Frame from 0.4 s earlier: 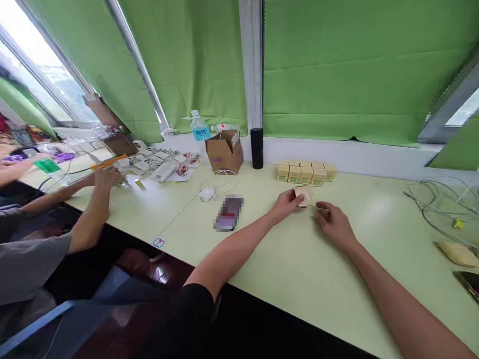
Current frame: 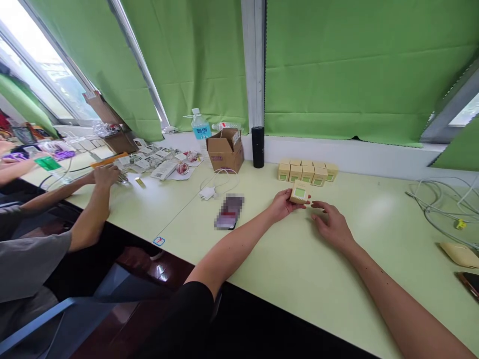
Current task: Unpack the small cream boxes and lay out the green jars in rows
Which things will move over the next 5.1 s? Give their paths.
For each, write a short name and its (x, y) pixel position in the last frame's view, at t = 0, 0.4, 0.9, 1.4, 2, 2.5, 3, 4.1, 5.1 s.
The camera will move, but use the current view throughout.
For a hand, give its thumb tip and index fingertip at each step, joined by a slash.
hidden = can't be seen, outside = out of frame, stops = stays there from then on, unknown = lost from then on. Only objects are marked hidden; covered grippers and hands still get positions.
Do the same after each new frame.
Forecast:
small cream carton with green label: (301, 193) (298, 195) (309, 202) (314, 207) (318, 210) (318, 210) (312, 200) (313, 201) (317, 206)
left hand: (294, 189)/(304, 191) (294, 193)/(305, 194) (307, 202)/(304, 189) (311, 215)/(316, 192) (312, 217)/(323, 200) (310, 215)/(325, 207) (311, 211)/(309, 194) (308, 209)/(315, 190) (313, 214)/(322, 198)
right hand: (314, 216)/(311, 204) (308, 217)/(305, 202) (321, 208)/(322, 195) (322, 205)/(324, 195) (319, 214)/(325, 195) (318, 214)/(329, 194) (333, 202)/(345, 198) (322, 207)/(317, 204) (319, 208)/(318, 207)

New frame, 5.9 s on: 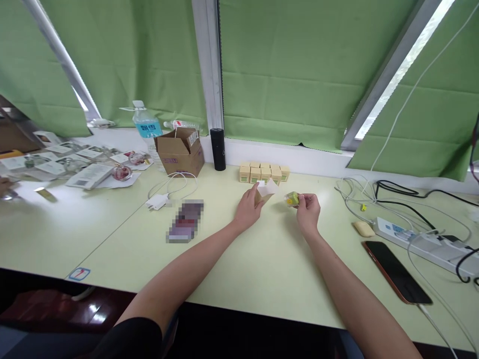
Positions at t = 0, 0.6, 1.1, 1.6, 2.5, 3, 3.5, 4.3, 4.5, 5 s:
small cream carton with green label: (263, 194) (258, 190) (271, 199) (268, 199) (264, 202) (270, 199) (269, 199) (269, 203) stops
left hand: (262, 202)/(258, 183) (252, 188)/(258, 188) (264, 193)/(270, 193) (266, 214)/(262, 195) (264, 215)/(261, 196) (265, 216)/(260, 196) (264, 223)/(261, 196) (260, 206)/(262, 201) (266, 213)/(261, 199) (266, 208)/(263, 206)
right hand: (300, 193)/(301, 198) (294, 198)/(292, 195) (276, 200)/(268, 204) (274, 202)/(268, 204) (268, 207)/(267, 203) (275, 201)/(272, 201) (274, 201)/(269, 202) (270, 203)/(267, 203) (270, 203)/(267, 203) (267, 208)/(270, 202)

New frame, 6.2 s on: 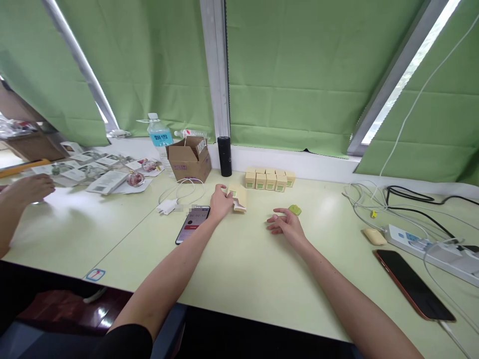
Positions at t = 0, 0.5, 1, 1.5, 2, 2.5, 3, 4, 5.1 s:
small green jar: (295, 210) (295, 210) (295, 210) (292, 211) (271, 219) (268, 222) (277, 214) (259, 199) (255, 200)
clear plastic jar cover: hidden hidden (293, 215) (290, 214) (270, 225) (267, 227) (266, 226) (273, 220) (285, 213)
left hand: (232, 194)/(228, 188) (244, 206)/(237, 198) (243, 204)/(236, 198) (248, 203)/(241, 189) (271, 231)/(271, 214) (271, 233)/(272, 222) (272, 234)/(271, 222) (262, 207)/(258, 193) (259, 206)/(255, 195)
right hand: (271, 214)/(274, 212) (270, 216)/(273, 213) (266, 221)/(267, 220) (298, 209)/(299, 200) (270, 227)/(270, 216) (271, 221)/(268, 222) (281, 209)/(279, 214) (273, 219)/(272, 214) (287, 217)/(288, 212)

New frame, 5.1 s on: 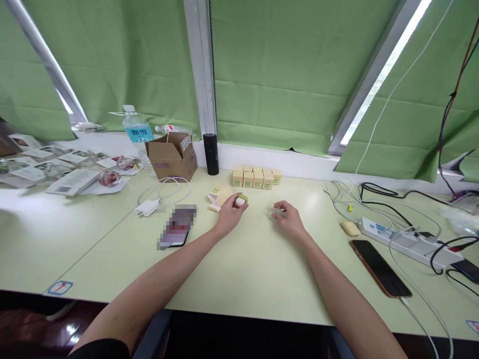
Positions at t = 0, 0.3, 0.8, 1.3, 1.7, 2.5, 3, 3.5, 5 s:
small green jar: (242, 198) (243, 199) (242, 199) (243, 200) (243, 200) (249, 208) (259, 209) stops
clear plastic jar cover: (272, 210) (288, 205) (284, 204) (294, 205) stops
white rounded jar insert: (239, 201) (240, 202) (239, 202) (240, 203) (240, 203) (252, 211) (263, 211) (260, 214) (264, 210)
left hand: (246, 204)/(242, 194) (246, 204)/(242, 194) (246, 204)/(242, 194) (246, 204)/(243, 194) (247, 204)/(243, 195) (259, 216)/(250, 206) (258, 211)/(260, 205) (257, 214)/(260, 208) (260, 219)/(260, 212)
right hand: (274, 214)/(275, 210) (283, 207)/(290, 207) (289, 211)/(286, 203) (293, 207)/(294, 207) (296, 210)/(294, 206) (256, 222)/(251, 209) (262, 216)/(260, 207) (259, 218)/(256, 208) (261, 212)/(261, 206)

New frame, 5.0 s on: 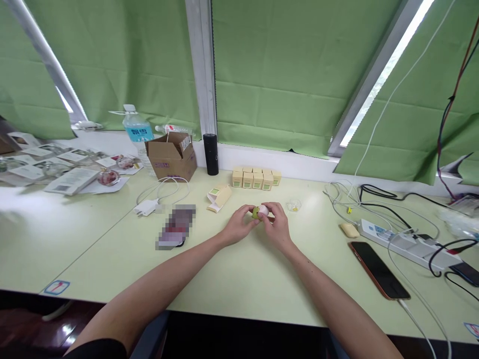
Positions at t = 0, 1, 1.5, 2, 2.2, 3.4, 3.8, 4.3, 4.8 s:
white rounded jar insert: (263, 210) (278, 203) stops
right hand: (260, 213)/(260, 207) (280, 207)/(276, 199) (277, 207)/(277, 195) (257, 220)/(258, 209) (259, 219)/(260, 208) (258, 219)/(260, 208) (258, 218)/(262, 212) (258, 219)/(260, 213) (257, 220)/(257, 215)

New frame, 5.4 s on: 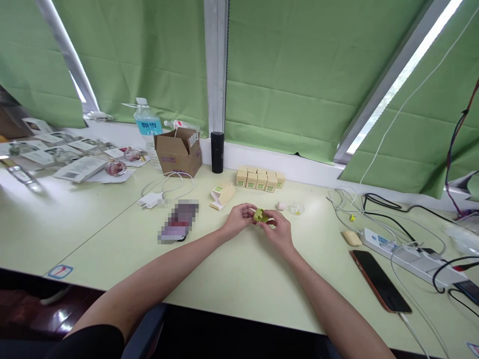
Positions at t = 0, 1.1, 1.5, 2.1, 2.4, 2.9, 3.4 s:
small green jar: (260, 216) (261, 218) (261, 218) (255, 211) (253, 211) (253, 209) (248, 207)
left hand: (259, 221)/(258, 213) (265, 229)/(266, 215) (263, 227)/(265, 216) (257, 219)/(255, 207) (255, 218)/(254, 206) (253, 218)/(253, 205) (248, 214)/(248, 202)
right hand: (259, 221)/(260, 215) (265, 221)/(262, 221) (266, 219)/(262, 221) (277, 205)/(273, 207) (273, 204)/(267, 207) (276, 203)/(271, 204) (261, 232)/(258, 232)

